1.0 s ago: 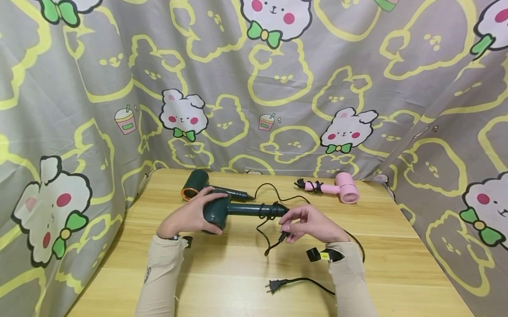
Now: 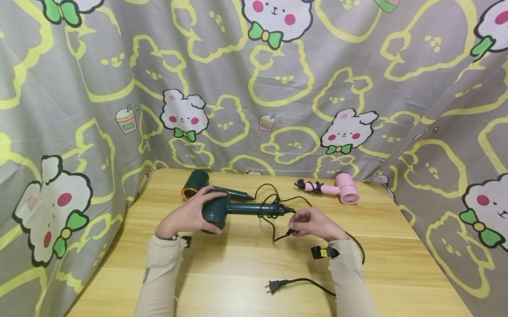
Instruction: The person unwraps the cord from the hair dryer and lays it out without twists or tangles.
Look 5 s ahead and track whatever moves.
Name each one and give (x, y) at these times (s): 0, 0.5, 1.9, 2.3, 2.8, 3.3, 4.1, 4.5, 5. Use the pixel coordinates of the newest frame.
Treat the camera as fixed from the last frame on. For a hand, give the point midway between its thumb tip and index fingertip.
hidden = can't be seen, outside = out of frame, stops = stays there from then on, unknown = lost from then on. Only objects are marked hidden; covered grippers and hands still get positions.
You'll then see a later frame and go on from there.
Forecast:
right hand: (291, 228) (298, 215) (317, 191) (317, 191) (309, 198) (295, 208) (290, 219) (295, 213) (298, 212)

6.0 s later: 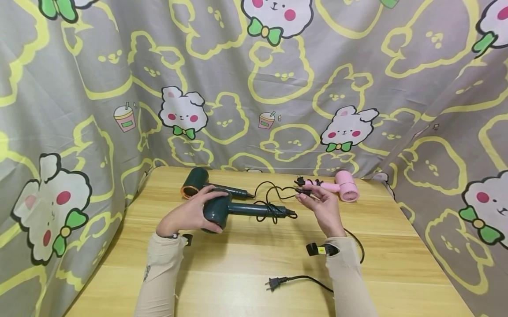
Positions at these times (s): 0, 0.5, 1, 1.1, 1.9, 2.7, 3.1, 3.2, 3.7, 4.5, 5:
right hand: (302, 193) (300, 189) (300, 196) (301, 199) (308, 215) (295, 216) (295, 215) (296, 216) (301, 211) (305, 203) (301, 195)

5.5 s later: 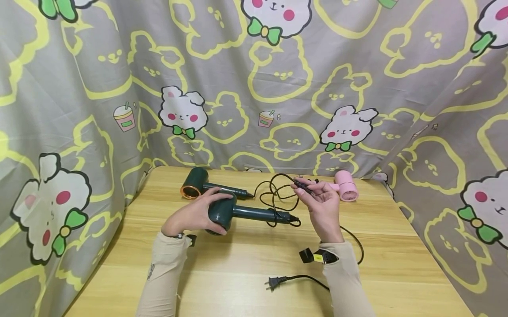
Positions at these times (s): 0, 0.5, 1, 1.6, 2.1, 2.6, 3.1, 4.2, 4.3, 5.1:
dark teal hair dryer: (231, 212) (233, 213) (232, 208) (226, 201) (220, 198) (219, 197) (219, 197) (221, 202) (221, 202) (221, 206)
left hand: (230, 216) (232, 217) (232, 213) (225, 208) (219, 205) (216, 204) (217, 204) (220, 209) stops
right hand: (304, 191) (304, 200) (296, 216) (281, 229) (272, 226) (274, 223) (277, 220) (287, 207) (288, 206) (297, 194)

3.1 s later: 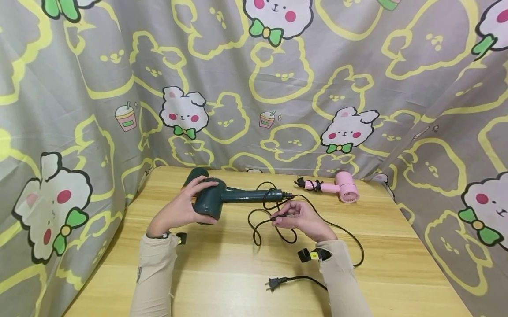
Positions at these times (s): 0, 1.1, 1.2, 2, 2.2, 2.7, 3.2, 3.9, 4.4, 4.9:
dark teal hair dryer: (219, 197) (222, 202) (222, 203) (222, 206) (221, 207) (218, 207) (214, 204) (208, 207) (206, 208) (202, 211)
left hand: (217, 205) (220, 209) (220, 209) (220, 212) (219, 212) (215, 211) (209, 208) (202, 210) (201, 211) (194, 212)
right hand: (278, 221) (288, 208) (289, 207) (298, 195) (301, 193) (317, 188) (334, 186) (364, 196) (409, 207) (456, 205)

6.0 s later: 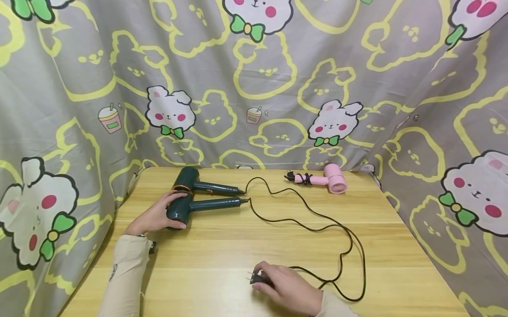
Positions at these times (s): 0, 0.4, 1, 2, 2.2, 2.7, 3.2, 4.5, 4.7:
left hand: (185, 212) (186, 211) (187, 210) (186, 209) (192, 197) (239, 179) (268, 172) (289, 173) (292, 176)
right hand: (254, 283) (250, 292) (254, 286) (257, 274) (266, 257) (309, 202) (324, 186) (314, 182) (313, 181)

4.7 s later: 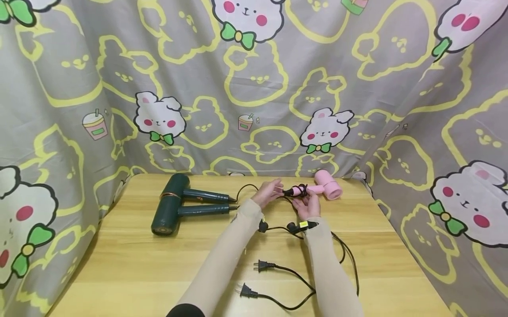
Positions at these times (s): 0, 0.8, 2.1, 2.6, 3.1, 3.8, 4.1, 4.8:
pink hair dryer: (322, 188) (321, 187) (300, 192) (295, 188) (277, 188) (240, 191) (234, 193) (228, 201)
left hand: (283, 183) (302, 197) (281, 182) (279, 178) (256, 183) (225, 187) (216, 190) (223, 204)
right hand: (305, 189) (319, 201) (327, 211) (326, 203) (311, 197) (281, 193) (276, 192) (271, 196)

